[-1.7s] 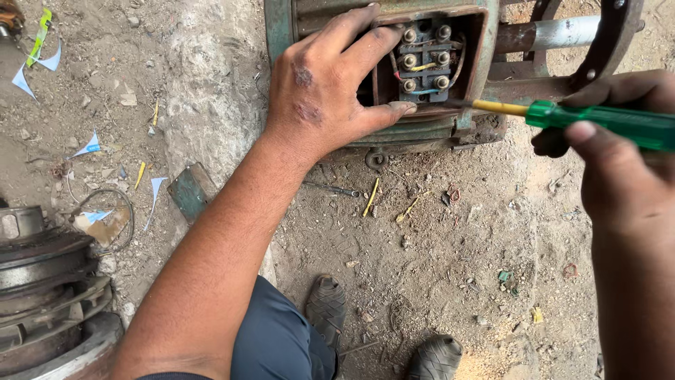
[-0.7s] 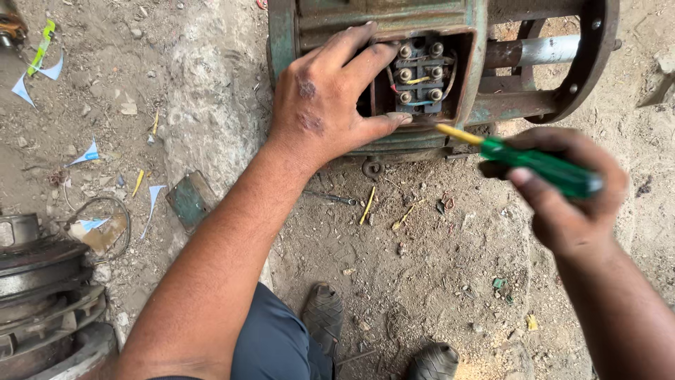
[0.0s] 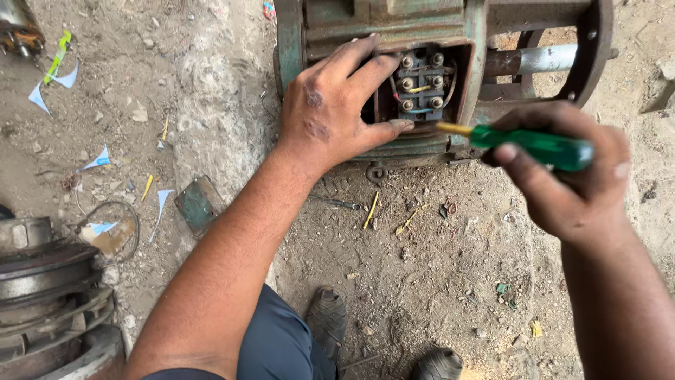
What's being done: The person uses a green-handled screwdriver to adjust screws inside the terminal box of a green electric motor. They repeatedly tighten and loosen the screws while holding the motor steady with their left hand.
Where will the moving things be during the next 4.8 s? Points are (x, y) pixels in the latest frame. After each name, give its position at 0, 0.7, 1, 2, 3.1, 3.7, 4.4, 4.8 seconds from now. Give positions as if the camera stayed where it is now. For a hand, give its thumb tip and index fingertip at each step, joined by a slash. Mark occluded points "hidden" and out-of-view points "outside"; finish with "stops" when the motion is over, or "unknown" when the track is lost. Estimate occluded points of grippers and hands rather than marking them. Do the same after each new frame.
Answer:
green-handled screwdriver: (494, 138) (523, 139) (506, 152) (526, 192) (489, 134) (555, 158) (528, 143) (557, 154)
left hand: (403, 130)/(393, 59) (402, 131)/(391, 63) (404, 132)/(392, 63) (407, 134)/(393, 66) (426, 138)/(415, 59) (422, 141)/(415, 61) (421, 142)/(408, 63) (419, 143)/(406, 64)
right hand: (513, 149)/(521, 124) (527, 148)/(527, 130) (516, 162)/(515, 139) (522, 216)/(545, 185) (469, 138)/(496, 140) (614, 135)/(598, 151) (569, 121)/(569, 147) (629, 134)/(597, 157)

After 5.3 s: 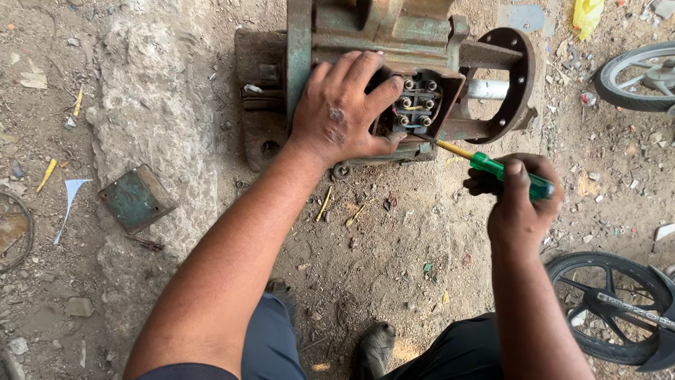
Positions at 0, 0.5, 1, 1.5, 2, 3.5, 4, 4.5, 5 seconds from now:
green-handled screwdriver: (483, 164) (484, 178) (479, 174) (475, 174) (496, 176) (482, 183) (446, 179) (460, 180) (498, 168)
right hand: (527, 163)/(512, 167) (491, 181)/(512, 177) (491, 176)/(506, 174) (483, 180)/(497, 173) (499, 178)/(514, 173) (476, 190)/(489, 177) (439, 188)/(450, 185) (447, 185)/(461, 185) (510, 167)/(515, 168)

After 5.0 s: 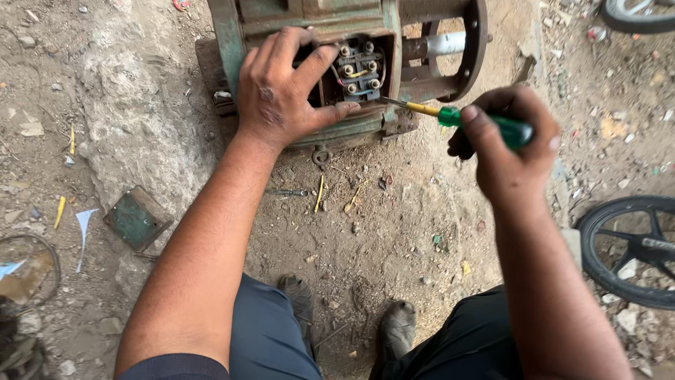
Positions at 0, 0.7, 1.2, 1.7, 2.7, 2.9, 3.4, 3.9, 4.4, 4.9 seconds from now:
green-handled screwdriver: (454, 117) (426, 120) (414, 122) (426, 106) (431, 126) (522, 113) (422, 206) (364, 206) (371, 218) (385, 209)
left hand: (360, 113)/(327, 54) (363, 112)/(332, 49) (363, 111)/(332, 50) (362, 109)/(332, 49) (360, 112)/(332, 52) (361, 112)/(331, 55) (357, 204)/(335, 158) (320, 157)/(333, 147) (326, 166)/(330, 162) (305, 159)/(295, 153)
right hand: (464, 114)/(471, 114) (444, 116)/(449, 116) (437, 111)/(441, 112) (448, 89)/(450, 97) (458, 120)/(458, 115) (546, 120)/(540, 120) (417, 236)/(417, 211) (374, 239)/(367, 225) (384, 252)/(377, 239) (395, 244)/(390, 231)

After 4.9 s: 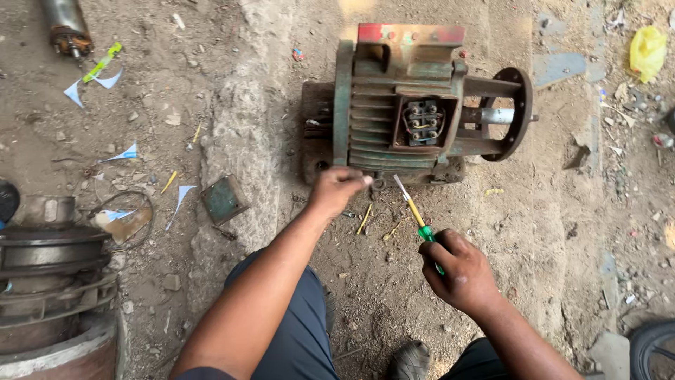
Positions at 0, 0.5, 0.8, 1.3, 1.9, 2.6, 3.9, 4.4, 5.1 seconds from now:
green-handled screwdriver: (424, 230) (430, 227) (425, 229) (428, 239) (509, 173) (527, 192) (476, 274) (411, 247) (414, 241)
green electric motor: (415, 108) (415, 108) (415, 108) (415, 108) (410, 109) (411, 120) (414, 133) (411, 137) (410, 141)
left hand: (366, 179)/(360, 173) (367, 175)/(372, 166) (378, 184)/(385, 180) (397, 181)/(399, 187) (438, 45)/(414, 17) (420, 74)/(412, 44) (415, 158)/(411, 125) (417, 156)/(411, 123) (414, 155)/(412, 119)
right hand: (426, 261)/(425, 248) (429, 259)/(429, 246) (427, 261)/(426, 249) (420, 275)/(430, 243) (483, 173)/(489, 172) (506, 182)/(526, 164) (477, 266)/(474, 251) (403, 264)/(413, 248) (410, 247)/(417, 239)

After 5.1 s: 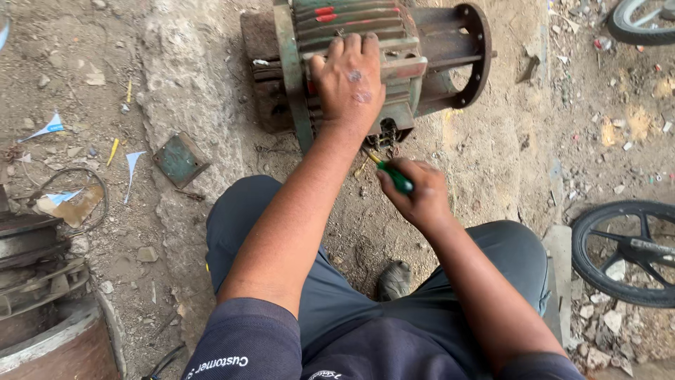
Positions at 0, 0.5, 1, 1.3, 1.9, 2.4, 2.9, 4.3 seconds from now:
green-handled screwdriver: (384, 167) (384, 178) (383, 178) (388, 178) (380, 165) (380, 166) (383, 168) (378, 179)
left hand: (373, 79)/(366, 37) (372, 78)/(367, 42) (372, 61)/(370, 43) (371, 59)/(371, 37) (379, 84)/(365, 36) (371, 75)/(366, 35) (368, 60)/(367, 42) (373, 61)/(369, 37)
right hand: (380, 173)/(387, 164) (375, 180)/(384, 171) (373, 183)/(384, 176) (377, 180)/(386, 172) (377, 182)/(386, 170) (369, 187)/(384, 173) (367, 193)/(385, 174) (357, 198)/(374, 171)

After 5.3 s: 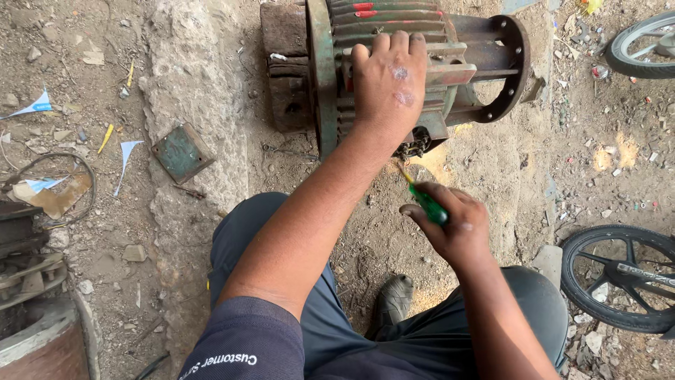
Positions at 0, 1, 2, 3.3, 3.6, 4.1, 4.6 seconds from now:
green-handled screwdriver: (416, 190) (411, 175) (411, 181) (406, 181) (404, 186) (404, 181) (406, 179)
left hand: (407, 63)/(408, 36) (413, 88)/(407, 32) (411, 58)/(412, 49) (412, 92)/(406, 33) stops
right hand: (395, 210)/(409, 183) (408, 193)/(413, 177) (405, 199)/(416, 187) (401, 199)/(408, 186) stops

